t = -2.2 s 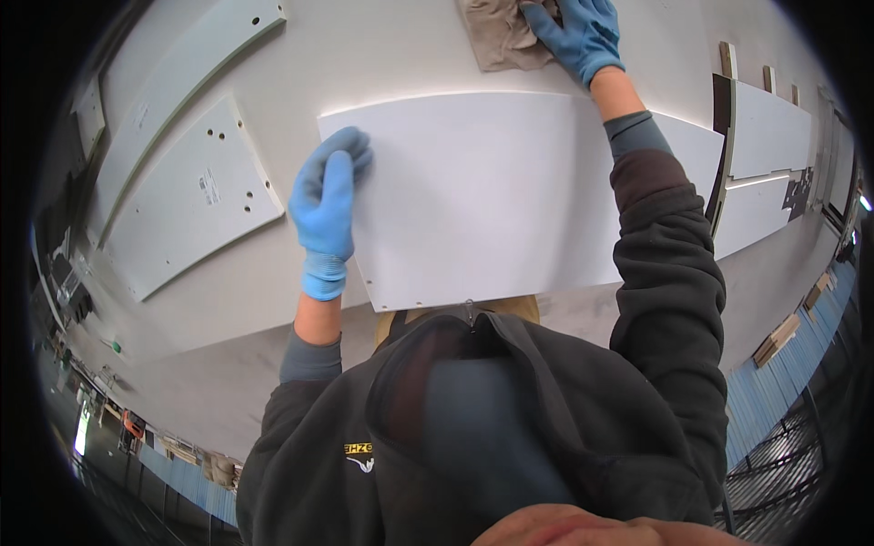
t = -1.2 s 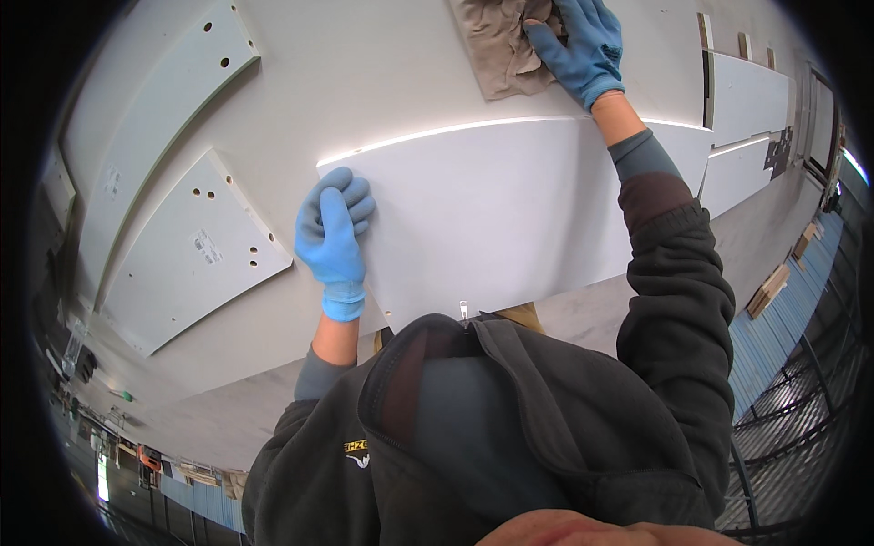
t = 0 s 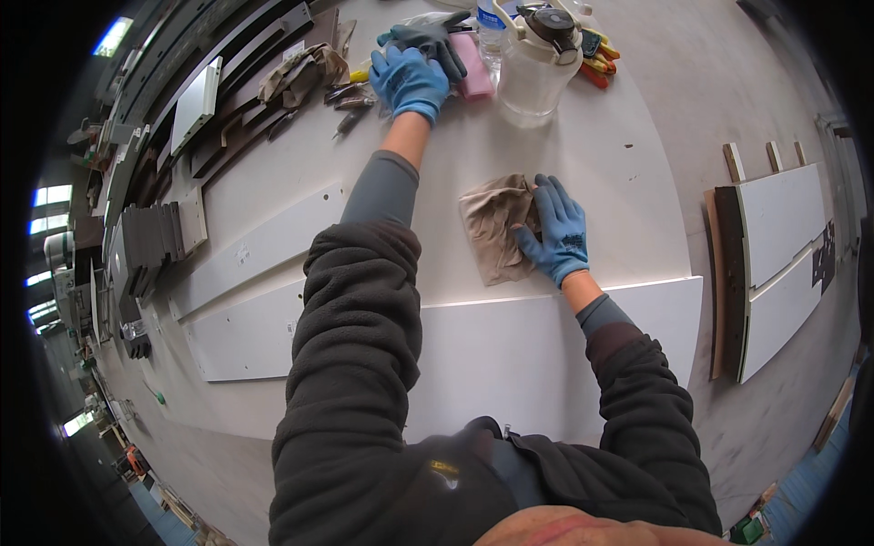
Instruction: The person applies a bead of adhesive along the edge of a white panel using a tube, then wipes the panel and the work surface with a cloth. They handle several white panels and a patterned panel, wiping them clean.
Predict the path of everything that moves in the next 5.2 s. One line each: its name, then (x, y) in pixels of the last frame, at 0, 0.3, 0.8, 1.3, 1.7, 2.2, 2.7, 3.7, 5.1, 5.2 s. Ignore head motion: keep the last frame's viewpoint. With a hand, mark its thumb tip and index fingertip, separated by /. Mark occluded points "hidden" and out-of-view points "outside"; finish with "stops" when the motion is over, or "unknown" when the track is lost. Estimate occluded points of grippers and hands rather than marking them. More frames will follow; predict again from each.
clear plastic bag of tubes: (423, 82) (423, 82) (423, 75) (422, 127) (428, 155) (433, 161) (426, 162) (447, 183) stops
dark work gloves: (434, 48) (450, 9) (460, 23) hidden hidden hidden hidden hidden hidden hidden
beige cloth: (503, 227) (503, 227) (503, 227) (503, 227) (503, 227) (503, 227) (503, 227) (502, 241) (501, 262) (501, 262)
left hand: (435, 60)/(416, 57) (422, 13)/outside (405, 55)/(392, 61) (416, 148)/(405, 146) (431, 203)/(430, 201) (436, 174)/(434, 162) (441, 179)/(392, 134) (433, 205)/(401, 158) (438, 214)/(419, 173) (438, 214)/(419, 174)
right hand: (516, 223)/(539, 185) (515, 223)/(537, 187) (516, 224)/(536, 189) (517, 222)/(536, 187) (520, 220)/(534, 187) (520, 221)/(535, 189) (516, 216)/(534, 186) (482, 186)/(492, 158) (463, 227)/(463, 219) (460, 224)/(463, 213)

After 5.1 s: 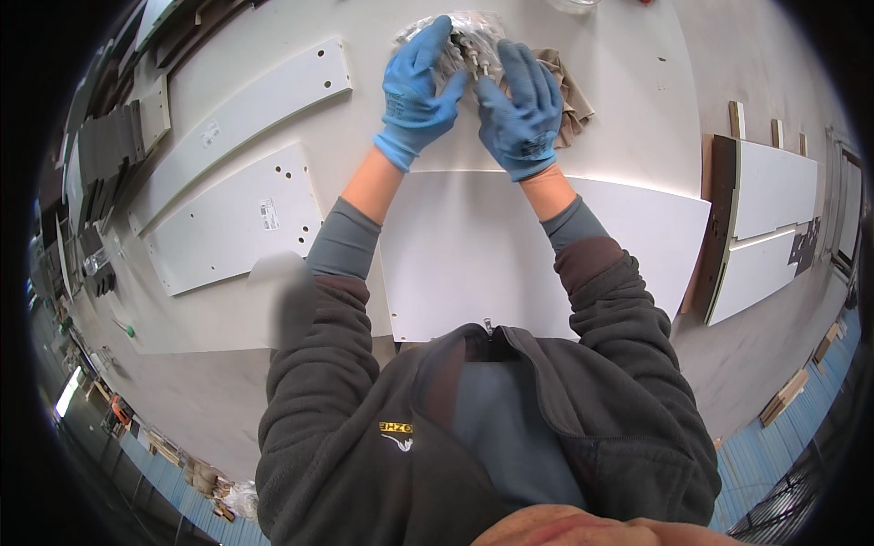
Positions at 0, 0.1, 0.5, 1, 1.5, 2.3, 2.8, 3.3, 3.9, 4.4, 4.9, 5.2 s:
white adhesive tube: hidden hidden (487, 64) (507, 94) (501, 156) (549, 238) (555, 265) (560, 264) (572, 237) (577, 233) (563, 245) (565, 271)
left hand: (461, 72)/(449, 22) (461, 72)/(448, 24) (462, 73)/(449, 21) (444, 77)/(418, 24) (476, 170)/(474, 148) (485, 258)/(491, 227) (503, 282)/(509, 287) (506, 278)/(516, 295) (526, 253)/(528, 241) (520, 240)/(528, 252) (505, 265)/(518, 253) (501, 288)/(512, 279)
right hand: (487, 89)/(492, 79) (481, 88)/(490, 74) (493, 81)/(505, 77) (541, 103)/(541, 94) (546, 140)/(538, 125) (543, 242)/(521, 225) (545, 264)/(524, 267) (550, 262)/(529, 262) (566, 233)/(540, 240) (573, 230)/(548, 237) (557, 245)/(538, 254) (560, 277)/(541, 284)

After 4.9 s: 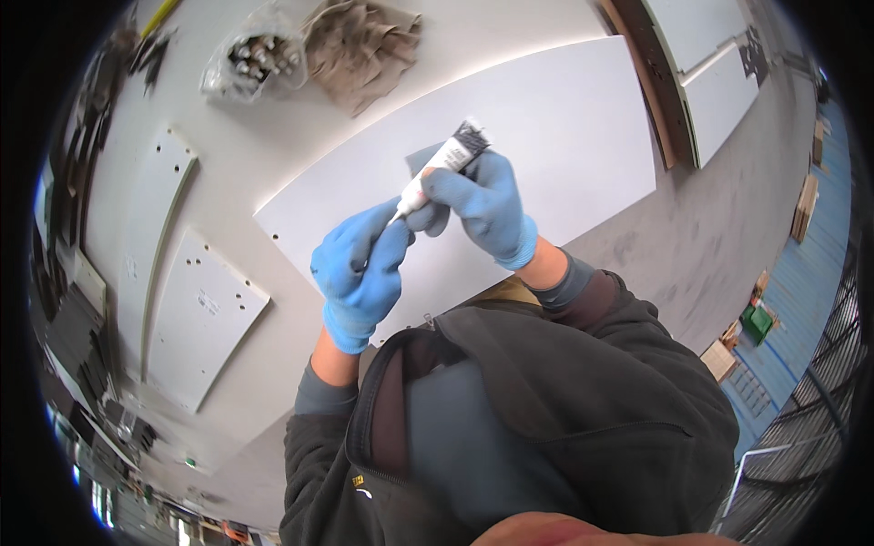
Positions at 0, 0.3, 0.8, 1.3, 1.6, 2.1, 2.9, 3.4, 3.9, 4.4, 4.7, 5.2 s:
white adhesive tube: (441, 167) (461, 193) (507, 269) (589, 266) (639, 265) (602, 255) (447, 124) (439, 134) (436, 138) (426, 144) stops
left hand: (396, 226)/(400, 205) (402, 253)/(412, 235) (447, 312)/(454, 289) (528, 310)/(536, 299) (549, 306)/(556, 287) (429, 269)/(443, 252) (280, 242)/(286, 232) (278, 248)/(288, 241) stops
right hand: (425, 172)/(415, 195) (449, 206)/(434, 225) (506, 289)/(483, 282) (597, 282)/(573, 269) (640, 266)/(618, 267) (603, 250)/(572, 243) (422, 118)/(419, 114) (414, 128)/(415, 131) (402, 142)/(417, 132) (395, 155)/(406, 131) stops

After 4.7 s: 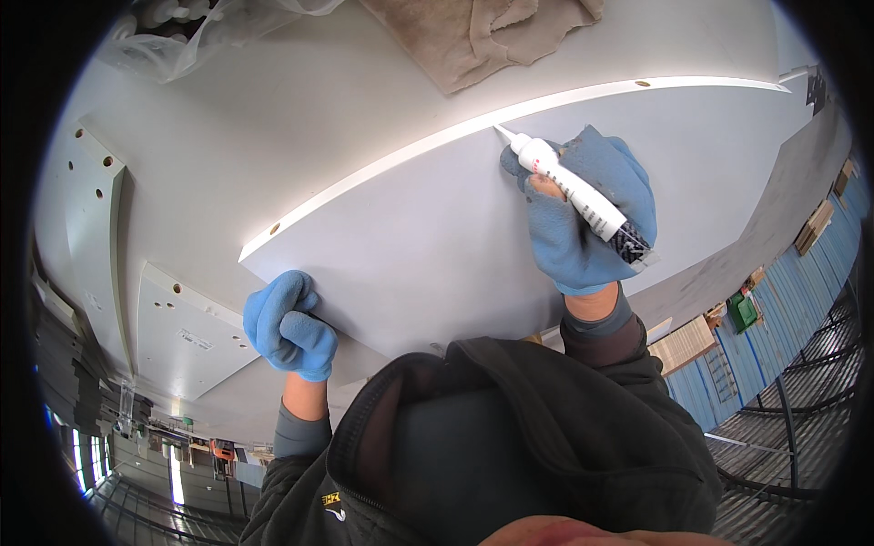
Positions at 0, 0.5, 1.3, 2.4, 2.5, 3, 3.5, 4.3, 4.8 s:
white adhesive tube: (579, 192) (581, 193) (587, 192) (603, 194) (607, 193) (618, 188) (629, 186) (649, 181) (584, 201)
right hand: (510, 180)/(553, 156) (511, 181)/(551, 154) (520, 179)/(561, 149) (535, 168)/(568, 153) (540, 166)/(570, 158) (559, 158)/(577, 169) (585, 153)/(581, 164) (626, 148)/(606, 132) (519, 185)/(564, 157)

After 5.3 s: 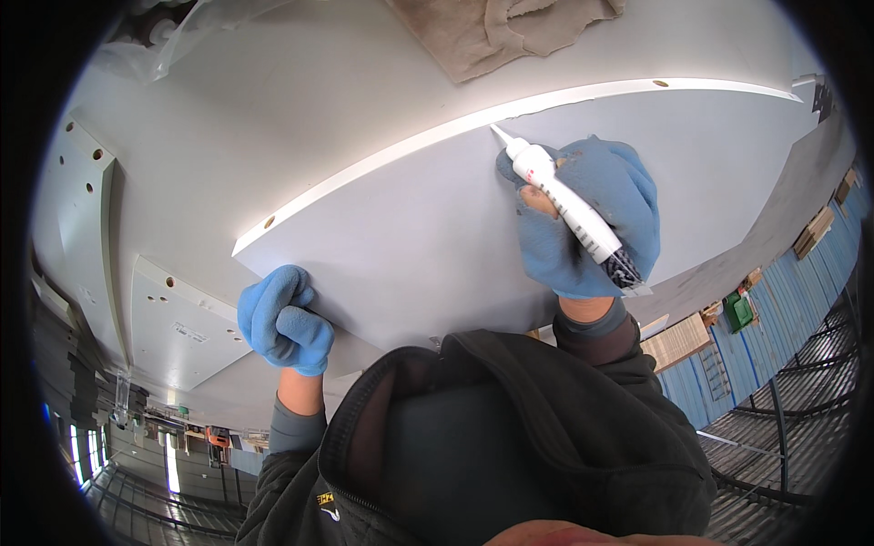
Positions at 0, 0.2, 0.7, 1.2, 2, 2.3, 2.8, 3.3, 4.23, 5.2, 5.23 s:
white adhesive tube: (571, 209) (566, 210) (583, 204) (584, 205) (578, 204) (584, 202) (595, 209) (594, 257) (581, 459) (560, 403) (561, 399)
left hand: (284, 298)/(294, 272) (284, 298)/(294, 272) (285, 297)/(295, 271) (286, 298)/(295, 272) (283, 297)/(292, 271) (284, 296)/(291, 272) (284, 294)/(295, 270) (310, 288)/(308, 267) (475, 448)/(493, 453) (489, 426)/(508, 429) (490, 421)/(509, 423)
right hand: (506, 188)/(550, 162) (499, 193)/(545, 165) (516, 180)/(565, 157) (515, 183)/(566, 159) (511, 184)/(554, 155) (516, 181)/(564, 154) (527, 187)/(575, 160) (554, 247)/(543, 192) (545, 489)/(533, 467) (532, 398)/(561, 413) (536, 395)/(567, 406)

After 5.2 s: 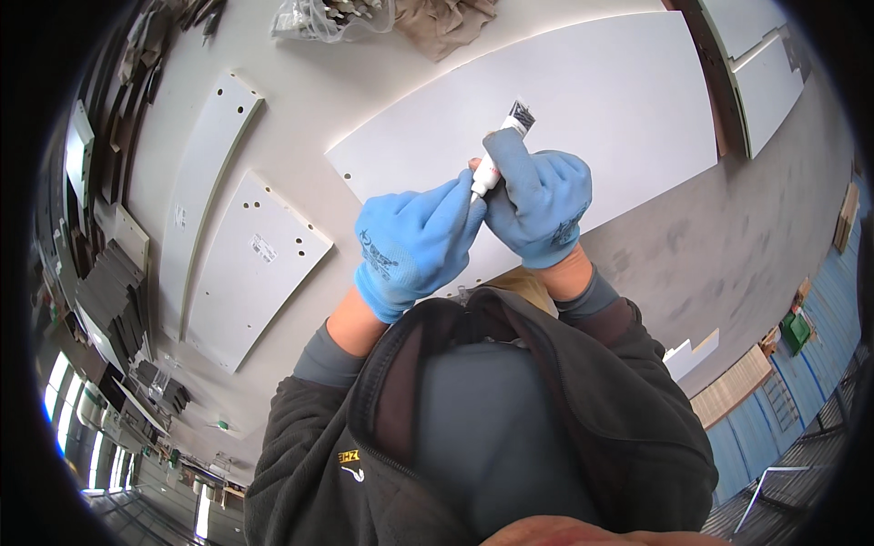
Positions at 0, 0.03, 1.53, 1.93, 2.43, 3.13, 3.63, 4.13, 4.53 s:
white adhesive tube: (500, 149) (501, 149) (522, 148) (511, 145) (529, 119) (522, 54) (472, 77) (460, 92) (508, 19)
left hand: (472, 206)/(473, 173) (474, 208)/(474, 173) (469, 183)/(478, 187) (463, 168)/(471, 178) (408, 142)/(410, 117) (365, 142)/(357, 118) stops
right hand: (489, 163)/(487, 129) (490, 159)/(490, 126) (502, 144)/(512, 143) (492, 140)/(502, 142) (497, 123)/(498, 110) (506, 54)/(517, 56) (455, 75)/(464, 60) (434, 99)/(436, 88) (494, 31)/(510, 39)

